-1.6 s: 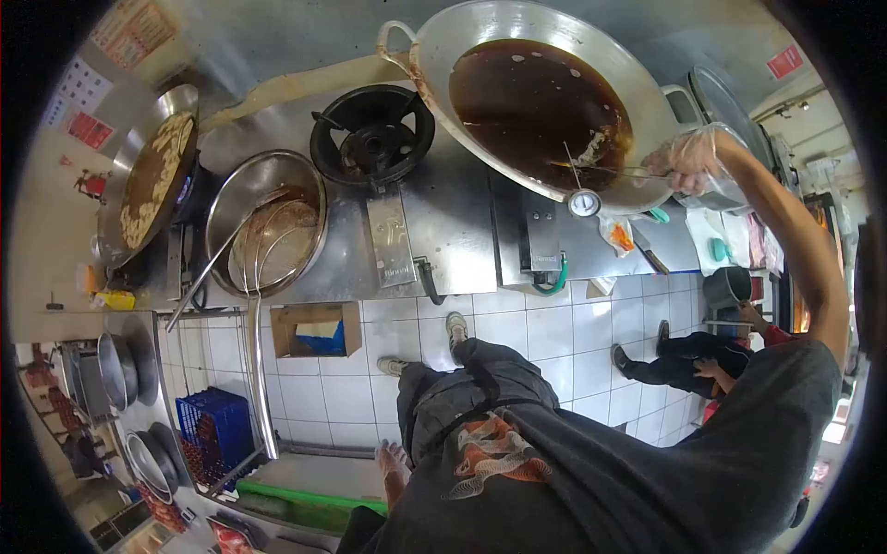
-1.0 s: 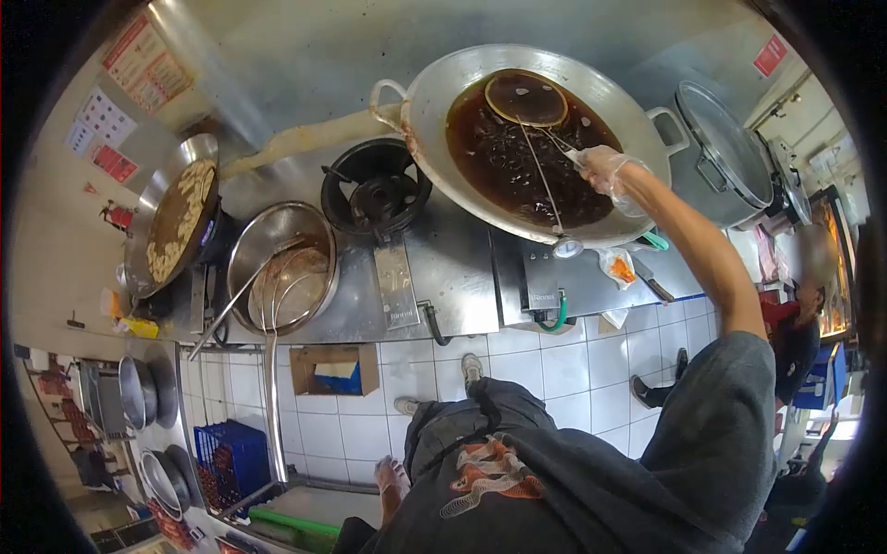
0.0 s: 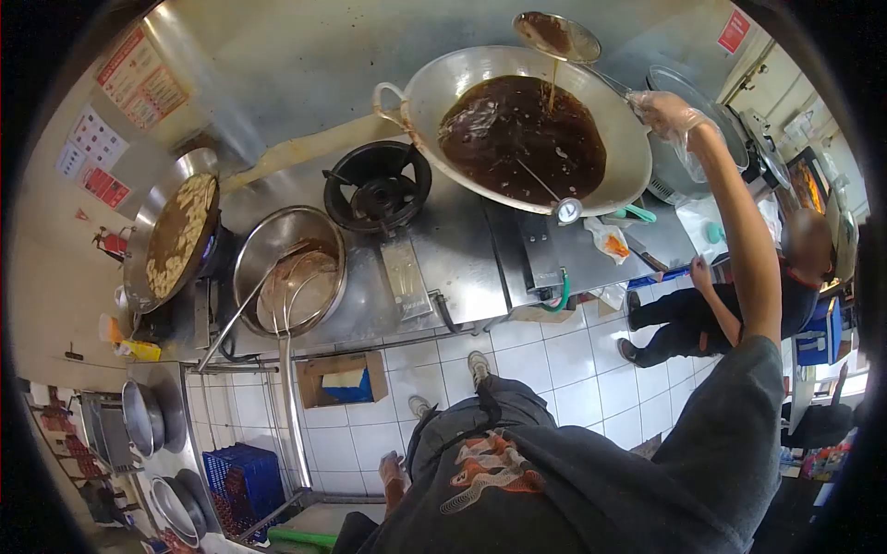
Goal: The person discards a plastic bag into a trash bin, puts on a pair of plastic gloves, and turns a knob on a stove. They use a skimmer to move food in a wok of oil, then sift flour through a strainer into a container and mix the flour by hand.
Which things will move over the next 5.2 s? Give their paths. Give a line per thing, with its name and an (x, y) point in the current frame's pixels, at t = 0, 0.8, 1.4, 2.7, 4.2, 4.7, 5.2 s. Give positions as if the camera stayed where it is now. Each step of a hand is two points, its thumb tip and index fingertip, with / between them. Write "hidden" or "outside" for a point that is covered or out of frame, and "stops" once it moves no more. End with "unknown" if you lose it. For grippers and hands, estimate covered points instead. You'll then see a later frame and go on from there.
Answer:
round mesh skimmer: (565, 44) (467, 107) (260, 254) (274, 275) (572, 78) (572, 145) (505, 89)
left hand: (398, 452)/(394, 449) (349, 470)/(351, 470) (356, 469)/(359, 468) (360, 483)/(362, 482) (417, 445)/(418, 444) (427, 439)/(427, 437) (430, 448)/(428, 445)
right hand: (633, 100)/(629, 109) (554, 180)/(553, 178) (341, 318)/(349, 301) (349, 348)/(341, 325) (664, 159)/(657, 134) (609, 178)/(607, 178) (541, 134)/(546, 141)

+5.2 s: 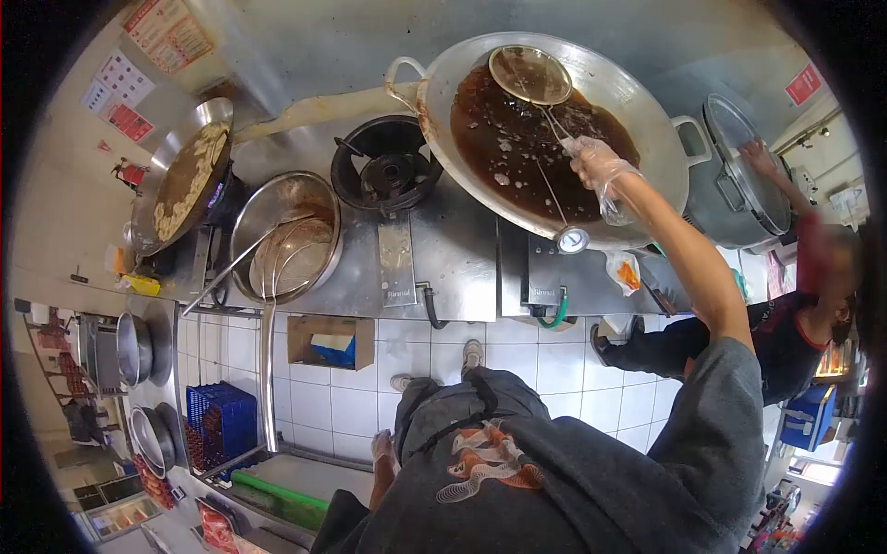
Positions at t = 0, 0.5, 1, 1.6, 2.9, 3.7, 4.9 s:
round mesh skimmer: (535, 84) (560, 52) (526, 92) (310, 212) (310, 167) (654, 182) (594, 113)
left hand: (391, 433)/(391, 430) (372, 438)/(373, 437) (332, 444)/(335, 443) (322, 436)/(326, 435) (322, 441)/(328, 441) (374, 415)/(376, 413) (378, 422)/(378, 420)
right hand: (567, 144)/(571, 153) (583, 131)/(582, 139) (497, 198)/(490, 201) (314, 334)/(313, 309) (322, 311)/(327, 283) (707, 225)/(705, 220) (643, 177)/(634, 176)

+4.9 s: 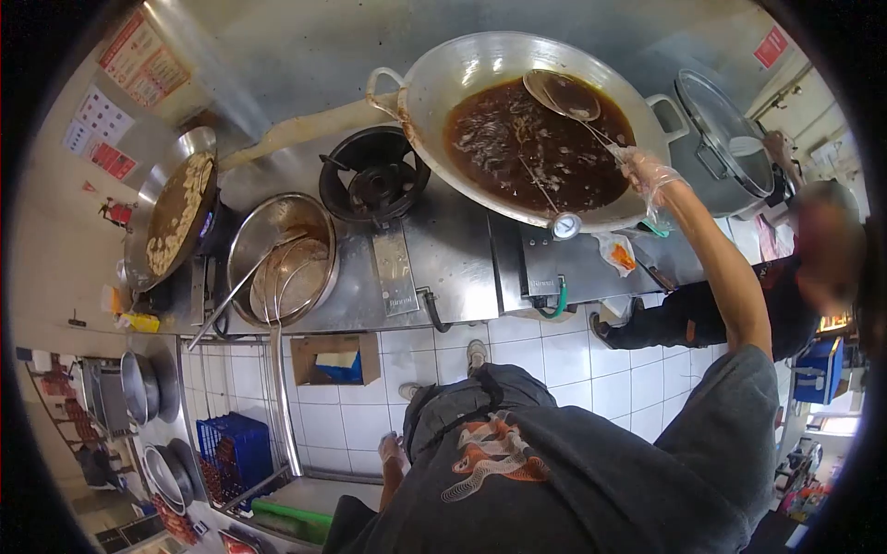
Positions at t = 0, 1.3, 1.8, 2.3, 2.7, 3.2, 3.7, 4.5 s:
round mesh skimmer: (570, 102) (547, 88) (383, 99) (308, 252) (301, 255) (301, 255) (301, 255) hidden
left hand: (394, 432)/(394, 430) (333, 452)/(339, 449) (338, 447)/(343, 445) (327, 456)/(334, 458) (338, 454)/(343, 454) (370, 451)/(371, 448) (374, 482)/(355, 482) outside
right hand: (625, 158)/(617, 158) (578, 185)/(581, 183) (357, 297)/(357, 292) (312, 339)/(313, 313) (438, 301)/(471, 301) (560, 220)/(598, 210) (488, 298)/(517, 222) outside

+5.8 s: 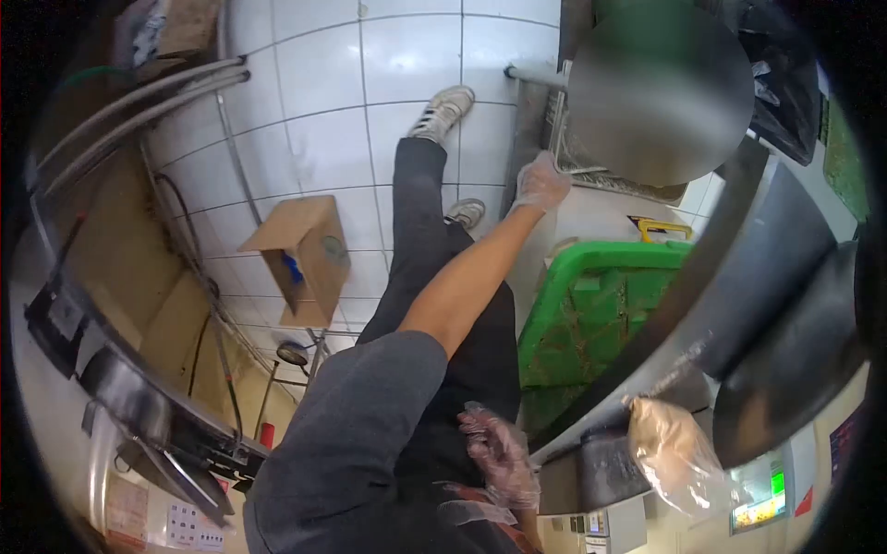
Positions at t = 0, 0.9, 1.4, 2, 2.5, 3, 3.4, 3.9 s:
perforated steel colander: hidden (628, 130) (631, 165) (642, 164) (649, 180) (670, 183) (621, 198) (414, 187)
wire mesh rack: (610, 180) (615, 169) (617, 150) (618, 130) (592, 106) stops
left hand: (565, 172)/(550, 157) (610, 115)/(606, 106) (601, 156)/(598, 158) (602, 216)/(612, 211) (600, 222)/(604, 220) (624, 221)/(636, 216) (542, 221)/(549, 217) (347, 221)/(350, 222)
right hand: (468, 448)/(472, 415) (478, 386)/(482, 360) (489, 413)/(487, 385) (500, 406)/(502, 379) (498, 410)/(501, 380) (488, 394)/(490, 369) (489, 383)/(486, 362) (557, 125)/(531, 122)

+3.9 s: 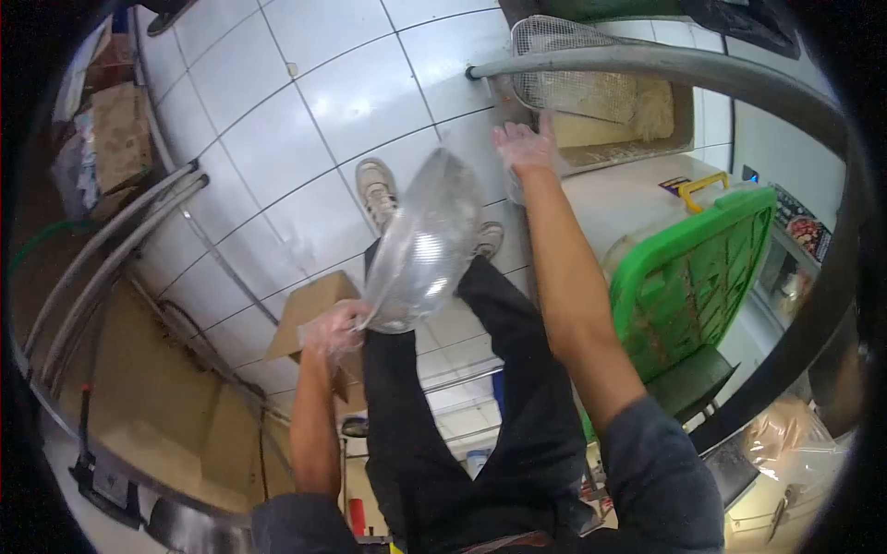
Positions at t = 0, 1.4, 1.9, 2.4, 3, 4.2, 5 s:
perforated steel colander: (421, 244) (351, 226) (346, 231) (328, 358) hidden hidden hidden
wire mesh rack: (575, 76) (633, 126) (572, 113) hidden hidden hidden hidden
left hand: (362, 310)/(365, 308) (349, 307)/(348, 313) (337, 320)/(340, 331) (354, 468)/(362, 470) unknown
right hand: (550, 113)/(519, 120) (610, 114)/(612, 119) (528, 93)/(557, 90) (468, 395)/(469, 380) outside (733, 461)/(748, 440) (774, 402)/(781, 395)

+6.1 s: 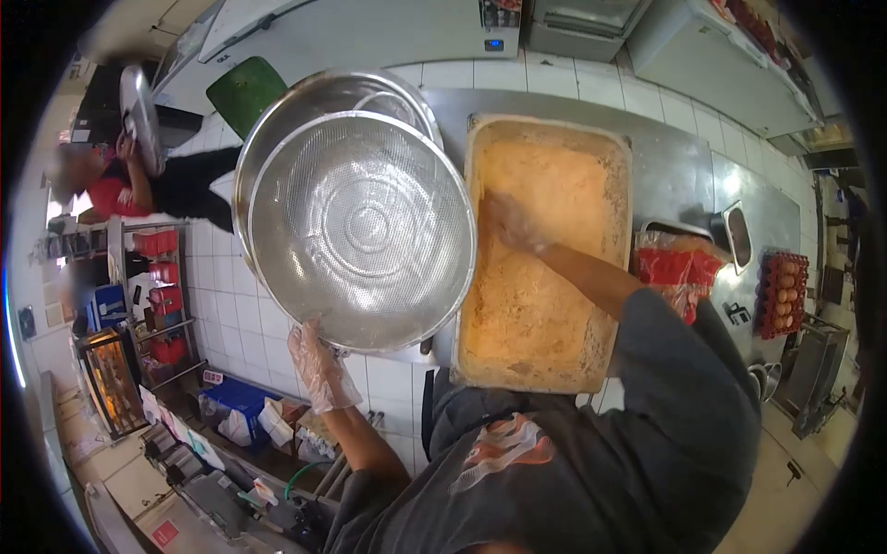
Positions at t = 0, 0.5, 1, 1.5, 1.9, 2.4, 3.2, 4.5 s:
perforated steel colander: (363, 230) (364, 246) (367, 247) (371, 252) (369, 250) (373, 244) (388, 248) (552, 199)
left hand: (307, 317)/(304, 317) (312, 326)/(311, 322) (313, 336)/(316, 332) (311, 342)/(312, 332) (314, 337)/(314, 327) (310, 324)/(305, 320) (320, 324)/(307, 318) (469, 199)/(467, 199)
right hand: (488, 218)/(482, 196) (514, 228)/(509, 204) (502, 253)/(490, 233) (502, 289)/(488, 273) (555, 189)/(564, 170) (535, 208)/(541, 185) (499, 306)/(489, 290) (546, 286)/(553, 261)

